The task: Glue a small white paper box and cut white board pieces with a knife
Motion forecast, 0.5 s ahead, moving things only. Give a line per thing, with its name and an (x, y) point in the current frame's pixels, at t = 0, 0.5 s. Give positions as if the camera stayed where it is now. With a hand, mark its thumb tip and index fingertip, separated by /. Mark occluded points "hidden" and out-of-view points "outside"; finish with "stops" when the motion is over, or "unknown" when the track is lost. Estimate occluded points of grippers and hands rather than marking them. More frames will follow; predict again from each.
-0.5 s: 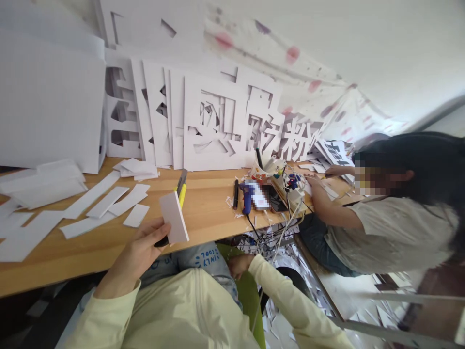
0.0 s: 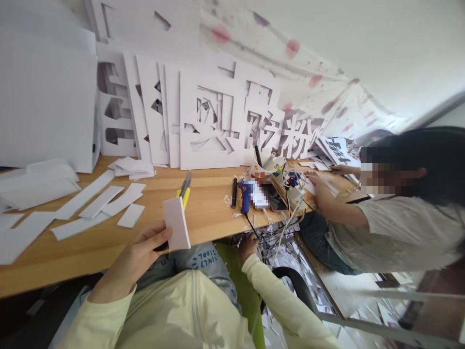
right hand: (222, 246)/(225, 240) (222, 261)/(225, 252)

